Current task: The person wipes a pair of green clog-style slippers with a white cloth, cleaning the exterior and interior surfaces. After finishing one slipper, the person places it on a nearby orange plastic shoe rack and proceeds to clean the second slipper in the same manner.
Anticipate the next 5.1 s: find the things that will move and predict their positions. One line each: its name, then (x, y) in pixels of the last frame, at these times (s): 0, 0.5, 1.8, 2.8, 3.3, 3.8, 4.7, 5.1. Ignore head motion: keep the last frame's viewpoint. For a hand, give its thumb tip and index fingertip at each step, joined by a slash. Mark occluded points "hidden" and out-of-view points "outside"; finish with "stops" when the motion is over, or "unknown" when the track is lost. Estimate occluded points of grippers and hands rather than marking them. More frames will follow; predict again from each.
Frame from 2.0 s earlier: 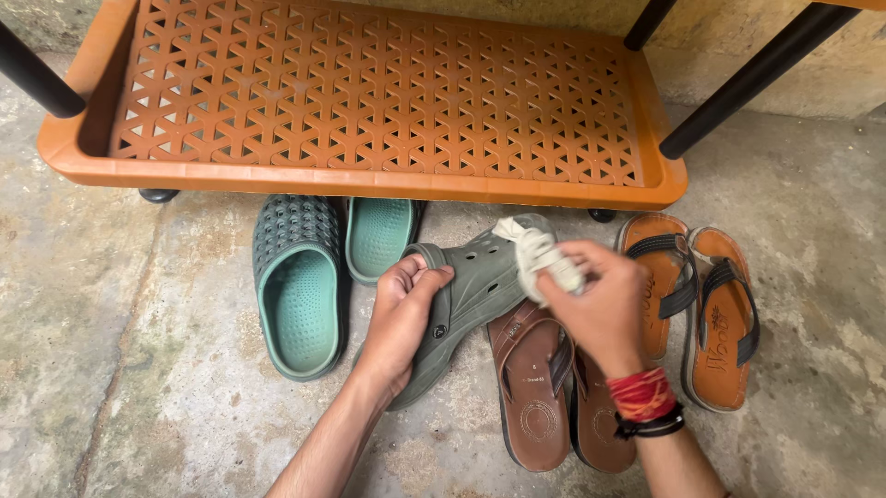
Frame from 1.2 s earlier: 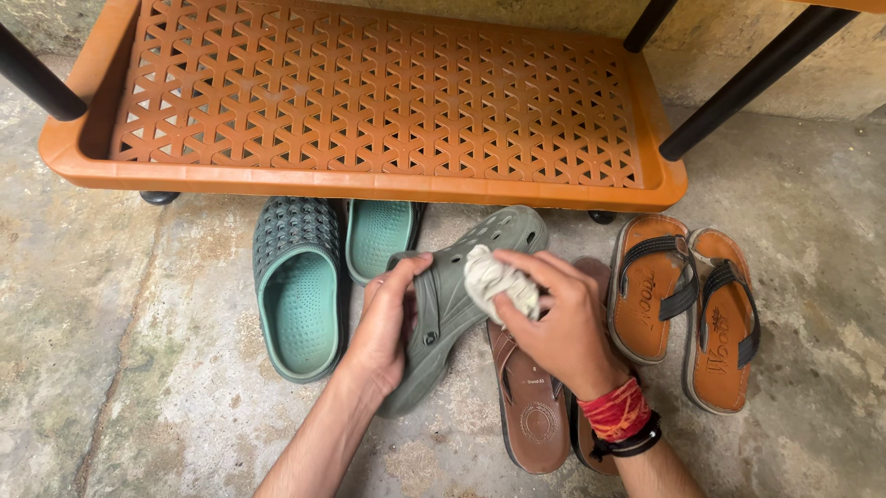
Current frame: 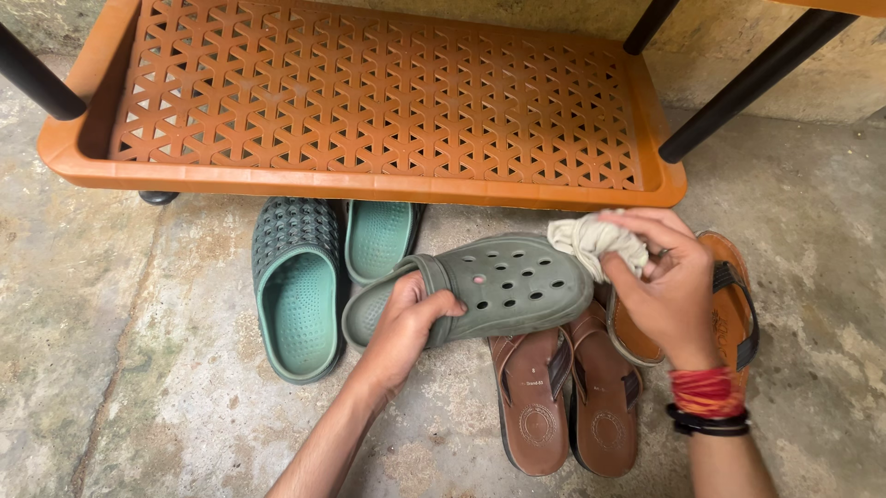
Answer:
olive green clog with round holes: (473, 290) (475, 291) (516, 403) (473, 385) (443, 380) (425, 365) (416, 371) (414, 369)
white cloth: (595, 243) (601, 265) (539, 315) (520, 327) (527, 306) (495, 320) (547, 278) (535, 286)
left hand: (454, 303)/(458, 295) (453, 301)/(468, 294) (470, 350)/(473, 348) (459, 325)/(447, 343) (443, 327)/(446, 331) (415, 297)/(427, 301) (394, 294)/(418, 295) (391, 289)/(415, 289)
right hand: (607, 255)/(605, 218) (582, 277)/(581, 257) (529, 322)/(521, 298) (514, 335)/(499, 312) (523, 297)/(519, 270) (481, 340)/(480, 298) (529, 283)/(538, 257) (523, 296)/(523, 266)

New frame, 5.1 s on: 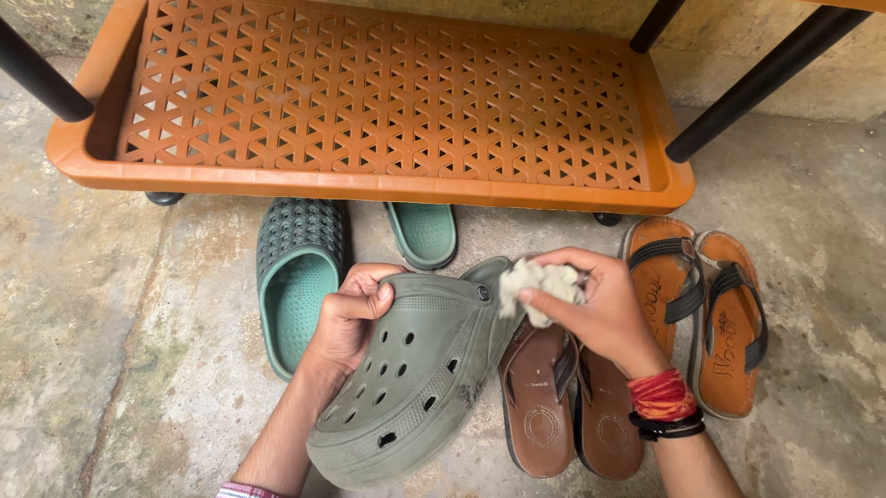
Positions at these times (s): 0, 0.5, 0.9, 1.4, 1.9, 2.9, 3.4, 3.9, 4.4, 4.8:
olive green clog with round holes: (418, 371) (416, 374) (417, 369) (416, 369) (502, 348) (522, 328) (454, 305) (442, 292) (444, 294) (443, 299)
white cloth: (540, 288) (514, 343) (511, 341) (540, 296) (574, 279) (563, 293) (551, 301) (455, 387) (471, 350) (508, 441)
left hand: (395, 290)/(419, 290) (405, 298)/(424, 302) (405, 292)/(424, 294) (404, 290)/(423, 292) (475, 279)/(476, 283) (494, 321)/(500, 276) (451, 303)/(445, 277) (433, 301)/(433, 274) (436, 302)/(436, 275) (434, 303)/(437, 281)
right hand: (528, 297)/(528, 267) (504, 364)/(499, 330) (505, 363)/(498, 331) (529, 304)/(530, 285) (569, 287)/(564, 260) (557, 310)/(556, 286) (540, 311)/(544, 280) (462, 404)/(463, 374) (468, 369)/(457, 342) (509, 442)/(488, 420)

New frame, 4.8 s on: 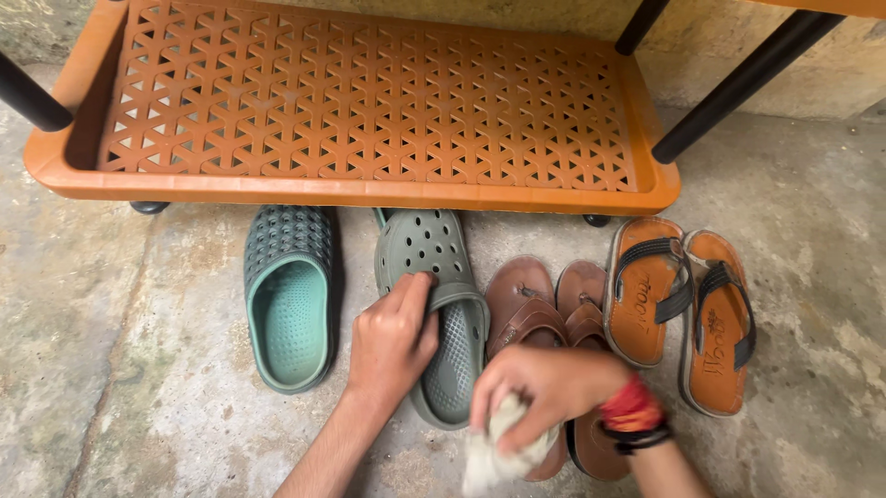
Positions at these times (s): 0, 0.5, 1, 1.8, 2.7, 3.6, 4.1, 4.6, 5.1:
olive green clog with round holes: (436, 304) (462, 301) (443, 306) (437, 295) (450, 336) (451, 339) (454, 318) (457, 318) (436, 396)
white cloth: (503, 445) (542, 272) (567, 336) (560, 299) (520, 303) (564, 285) (466, 438) (534, 391) (534, 391)
left hand: (426, 308)/(429, 286) (403, 285)/(406, 249) (369, 279)/(368, 254) (456, 317)/(441, 283) (452, 302)/(440, 290) (455, 308)/(442, 299) (440, 297)/(428, 280) (431, 320)/(421, 296) (422, 402)/(435, 378)
right hand: (503, 447)/(482, 425) (549, 281)/(546, 249) (565, 358)/(553, 328) (551, 297)/(551, 280) (514, 300)/(522, 281) (560, 275)/(572, 256) (458, 442)/(450, 418) (559, 308)/(545, 299) (505, 341)/(490, 293)

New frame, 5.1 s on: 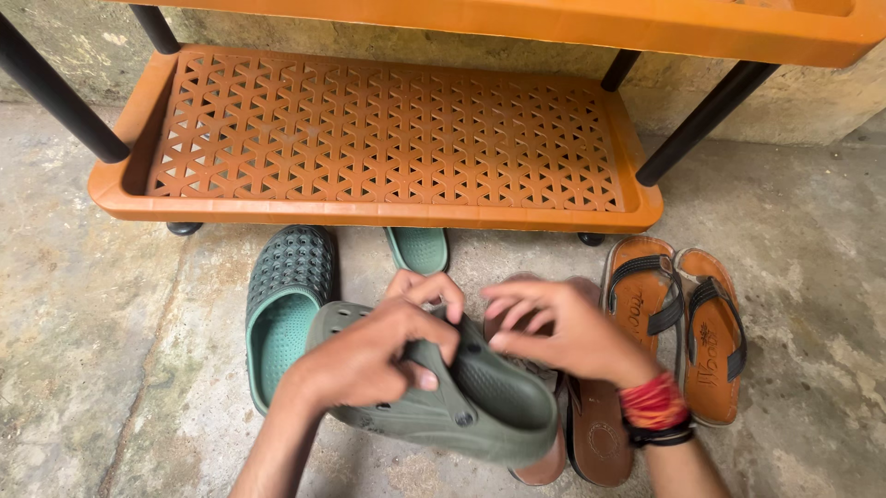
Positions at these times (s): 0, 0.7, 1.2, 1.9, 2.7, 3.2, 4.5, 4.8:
olive green clog with round holes: (436, 387) (437, 342) (352, 332) (93, 210) outside outside outside outside
left hand: (424, 394)/(435, 370) (422, 341)/(389, 298) (337, 358)/(309, 335) (95, 245)/(52, 242) outside outside (164, 161)/(141, 152) (268, 266)/(252, 247)
right hand: (498, 342)/(486, 300) (465, 318)/(477, 311) (401, 328)/(415, 316) (227, 289)/(275, 206) outside outside outside (465, 189)/(469, 183)

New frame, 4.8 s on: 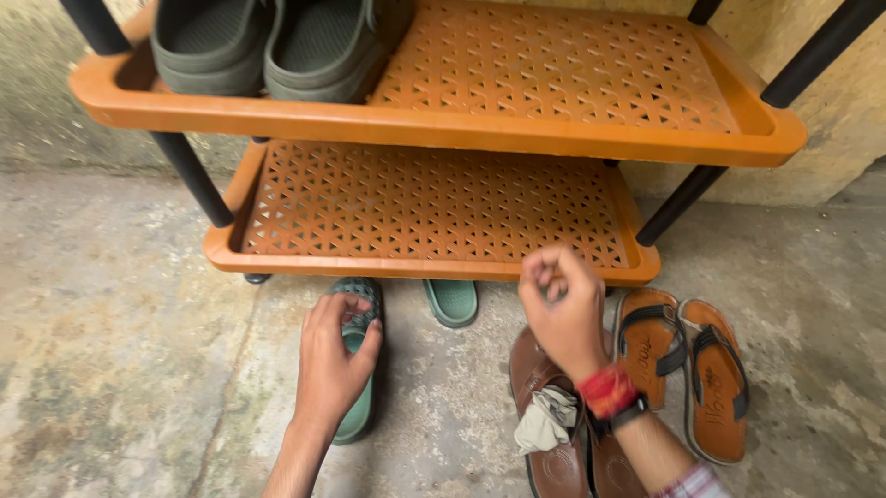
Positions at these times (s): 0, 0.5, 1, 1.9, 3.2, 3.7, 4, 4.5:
white cloth: (547, 419) (547, 419) (547, 399) (509, 323) (514, 337) (514, 358) (495, 361) (519, 328)
teal clog with woven top: (357, 357) (357, 357) (351, 315) (460, 405) (458, 392) (473, 387) stops
left hand: (373, 326)/(362, 311) (387, 320)/(376, 307) (384, 312)/(356, 341) (475, 440)/(461, 432) (488, 394)/(480, 408) (456, 373)/(455, 381) (455, 370)/(463, 379) (463, 377)/(462, 383)
right hand: (526, 273)/(530, 269) (513, 374)/(528, 328) (551, 417)/(569, 392) (519, 345)/(523, 324) (513, 399)/(516, 352) (525, 385)/(518, 368) (492, 421)/(486, 403) (510, 380)/(519, 349)

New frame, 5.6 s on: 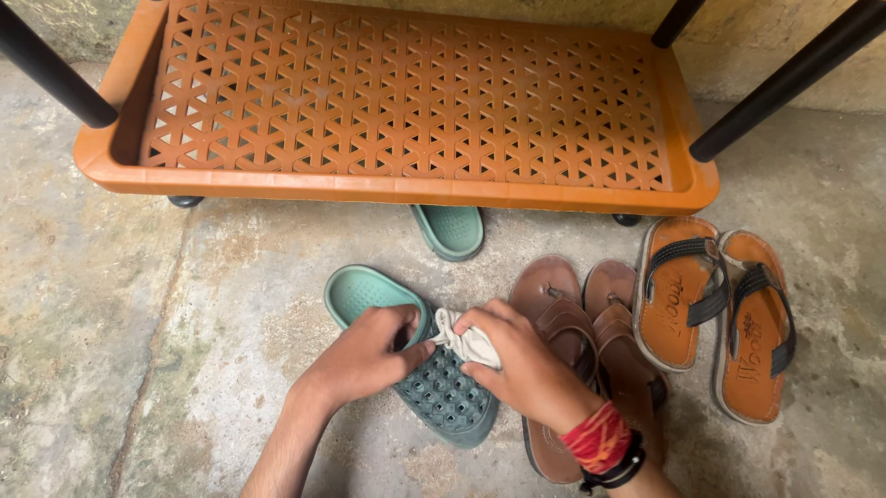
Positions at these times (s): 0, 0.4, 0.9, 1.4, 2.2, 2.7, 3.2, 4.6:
white cloth: (467, 340) (497, 385) (494, 371) (473, 378) (439, 436) (453, 434) (479, 452) (471, 328)
teal clog with woven top: (415, 357) (413, 355) (418, 374) (410, 382) (428, 352) (426, 320) (424, 339) (398, 323)
left hand: (428, 350)/(404, 355) (427, 350)/(420, 342) (410, 351)/(419, 353) (402, 355)/(415, 350) (412, 336)/(419, 332) (431, 332)/(402, 338) (442, 336)/(420, 338) (432, 316)/(412, 335)
right hand: (466, 372)/(464, 335) (503, 379)/(484, 359) (507, 353)/(491, 336) (482, 360)/(473, 339) (480, 462)/(456, 441) (486, 452)/(462, 432) (496, 445)/(473, 426) (462, 370)/(469, 343)

